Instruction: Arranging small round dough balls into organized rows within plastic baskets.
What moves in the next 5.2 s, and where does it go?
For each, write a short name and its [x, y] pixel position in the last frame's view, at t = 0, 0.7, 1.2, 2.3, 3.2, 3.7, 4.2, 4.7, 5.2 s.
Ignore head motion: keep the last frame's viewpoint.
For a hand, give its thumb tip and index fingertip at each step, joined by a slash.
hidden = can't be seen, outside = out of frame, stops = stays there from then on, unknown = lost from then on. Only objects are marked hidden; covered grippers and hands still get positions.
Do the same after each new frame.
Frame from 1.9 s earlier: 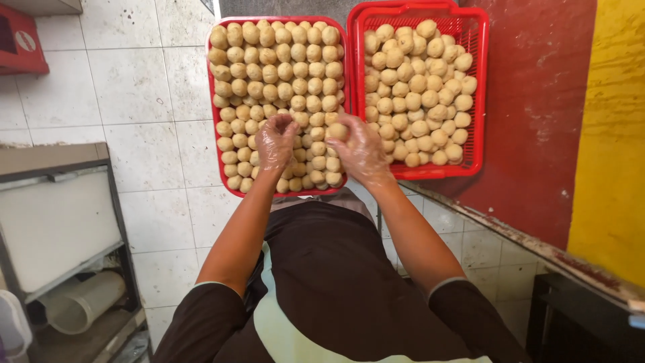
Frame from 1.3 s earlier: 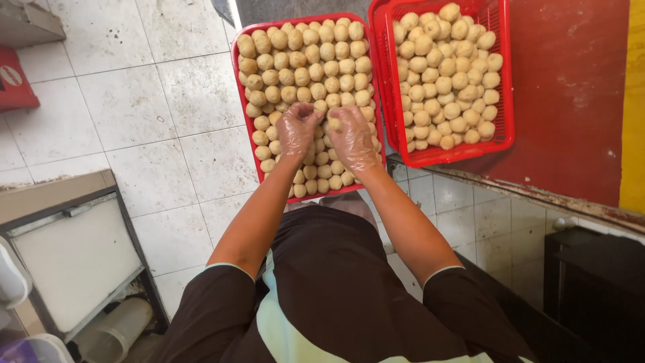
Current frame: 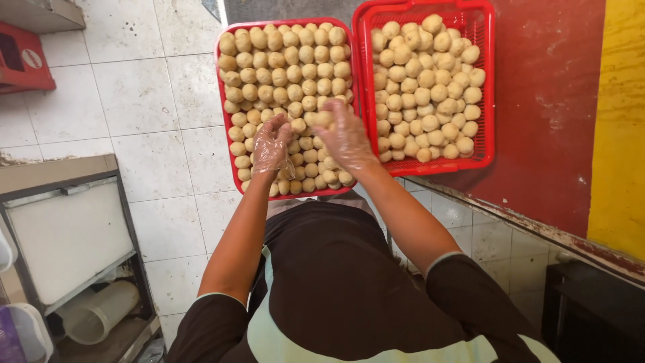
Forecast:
handful of dough balls: [322, 119] [277, 130] hidden hidden hidden hidden hidden hidden hidden
handful of dough balls: hidden hidden hidden [383, 110] [282, 113] [267, 106] [253, 108] [275, 125] [286, 125]
left hand: [288, 125]/[282, 115] [277, 116]/[270, 105] [285, 132]/[274, 110] [294, 141]/[267, 107] [270, 141]/[253, 107] [263, 129]/[255, 107] [245, 125]/[232, 103] [257, 125]/[236, 108] [269, 132]/[246, 114]
right hand: [309, 130]/[321, 109] [281, 140]/[269, 122] [367, 113]/[355, 95] [368, 128]/[382, 97] [269, 121]/[278, 106] [255, 116]/[263, 95] [247, 120]/[249, 101] [279, 132]/[279, 116] [295, 134]/[289, 122]

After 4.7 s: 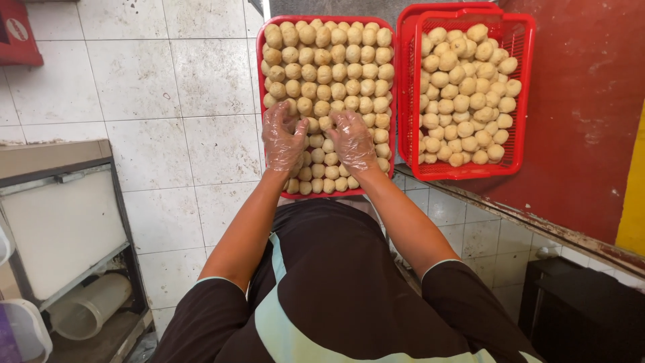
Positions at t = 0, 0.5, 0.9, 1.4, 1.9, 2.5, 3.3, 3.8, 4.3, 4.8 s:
handful of dough balls: hidden hidden hidden hidden [432, 99] [289, 108] [276, 104] hidden hidden hidden
handful of dough balls: hidden hidden hidden hidden hidden hidden hidden hidden [422, 74] [429, 85]
left hand: [308, 122]/[289, 104] [316, 129]/[297, 110] [318, 130]/[291, 101] [306, 128]/[287, 108] [286, 133]/[281, 107] [288, 133]/[282, 113] [285, 129]/[270, 107] [285, 131]/[268, 105] [290, 132]/[267, 105] [294, 130]/[273, 104]
right hand: [328, 130]/[331, 114] [344, 132]/[340, 121] [334, 131]/[334, 124] [424, 95]/[420, 74] [413, 115]/[427, 102] [282, 131]/[282, 119] [278, 113]/[275, 97] [421, 77]/[435, 48] [426, 92]/[421, 63] [425, 91]/[425, 77]

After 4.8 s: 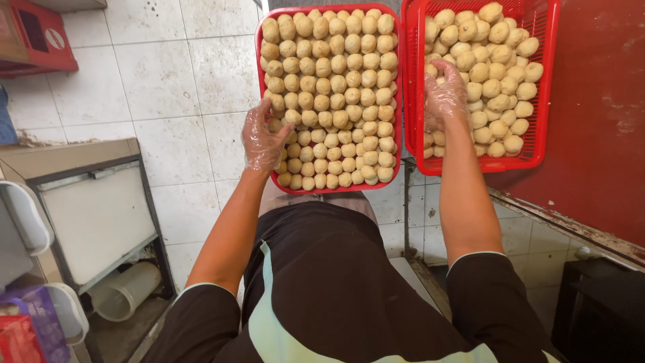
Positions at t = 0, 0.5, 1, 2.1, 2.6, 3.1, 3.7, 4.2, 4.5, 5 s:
handful of dough balls: [433, 72] [384, 91] [274, 124] [289, 133] hidden hidden hidden hidden hidden hidden
handful of dough balls: hidden hidden hidden hidden hidden [426, 117] [308, 135] [324, 133] hidden hidden
left hand: [292, 124]/[269, 99] [283, 126]/[263, 98] [269, 127]/[260, 100] [274, 141]/[267, 116] [284, 141]/[262, 110] [306, 143]/[271, 113] [298, 139]/[267, 108] [312, 144]/[285, 100] [320, 148]/[317, 118] [339, 141]/[341, 129]
right hand: [429, 78]/[429, 63] [385, 73]/[383, 73] [261, 122]/[273, 107] [284, 140]/[295, 129] [383, 118]/[388, 111] [414, 113]/[416, 117] [303, 143]/[309, 127] [319, 142]/[326, 130] [327, 143]/[333, 131] [466, 121]/[470, 117]

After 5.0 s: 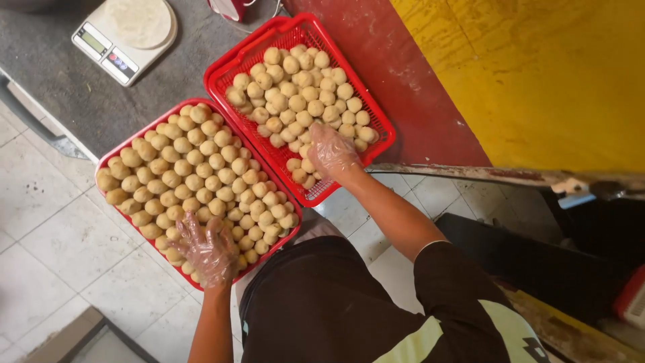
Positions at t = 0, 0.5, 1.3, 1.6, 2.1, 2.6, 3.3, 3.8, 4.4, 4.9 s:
handful of dough balls: [308, 153] [308, 168] [232, 217] [234, 204] hidden hidden hidden hidden hidden hidden
handful of dough balls: hidden hidden hidden hidden hidden hidden hidden [298, 171] [180, 277] [174, 285]
handful of dough balls: hidden hidden hidden hidden hidden hidden [311, 161] [327, 149] [220, 251] [211, 251]
left hand: [225, 229]/[216, 222] [224, 228]/[217, 219] [231, 226]/[218, 217] [223, 227]/[217, 219] [246, 217]/[211, 204] [312, 184]/[303, 165] [311, 177]/[305, 178] [311, 190]/[303, 177] [190, 280]/[172, 274] [192, 277]/[168, 277]
right hand: [314, 147]/[317, 141] [307, 178]/[303, 162] [235, 225]/[221, 212] [241, 215]/[228, 209] [322, 170]/[327, 137] [325, 159]/[313, 145] [321, 162]/[309, 153] [310, 166]/[319, 140] [206, 265]/[213, 249] [194, 261]/[204, 249]

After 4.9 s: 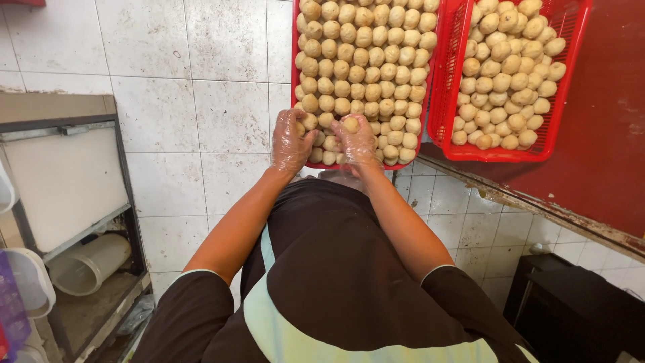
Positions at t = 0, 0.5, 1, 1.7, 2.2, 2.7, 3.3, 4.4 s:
handful of dough balls: hidden hidden hidden hidden [463, 129] [478, 131] [426, 130] hidden
left hand: [316, 133]/[303, 116] [318, 133]/[306, 120] [310, 137]/[305, 116] [392, 130]/[390, 125] [389, 132]/[393, 121] [386, 131]/[391, 123] [389, 131]/[390, 122] [481, 129]/[491, 116]
right hand: [330, 121]/[342, 119] [338, 130]/[347, 117] [359, 134]/[370, 119] [436, 132]/[442, 123] [461, 138]/[463, 127] [478, 150]/[473, 145] [415, 137]/[427, 123] [470, 128]/[475, 120]

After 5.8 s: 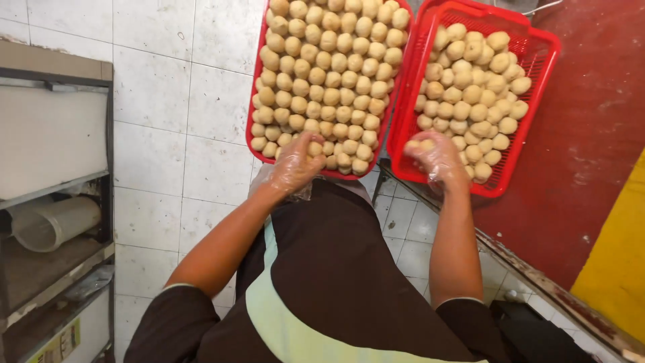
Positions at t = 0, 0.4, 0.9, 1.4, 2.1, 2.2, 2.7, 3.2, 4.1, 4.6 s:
handful of dough balls: [314, 148] [255, 129] [257, 126] [249, 130] [249, 136] [272, 141] hidden hidden hidden hidden
handful of dough balls: [419, 146] [325, 144] [285, 137] [294, 136] [320, 144] hidden hidden hidden hidden hidden
round dough ball: hidden hidden hidden [425, 145] [425, 145] [425, 145] [425, 145] [425, 145] [335, 141] [351, 145]
left hand: [324, 159]/[322, 140] [265, 136]/[253, 117] [265, 139]/[252, 121] [264, 139]/[252, 118] [251, 148]/[254, 126] [278, 154]/[276, 127] [316, 145]/[331, 119] [318, 154]/[333, 123] [330, 147]/[334, 133] [332, 150]/[343, 136]
right hand: [404, 150]/[411, 139] [306, 148]/[320, 129] [271, 138]/[283, 125] [291, 145]/[303, 134] [315, 152]/[323, 143] [299, 156]/[309, 146] [320, 146]/[327, 135] [396, 143]/[398, 141] [330, 145]/[334, 133] [352, 144]/[356, 136]

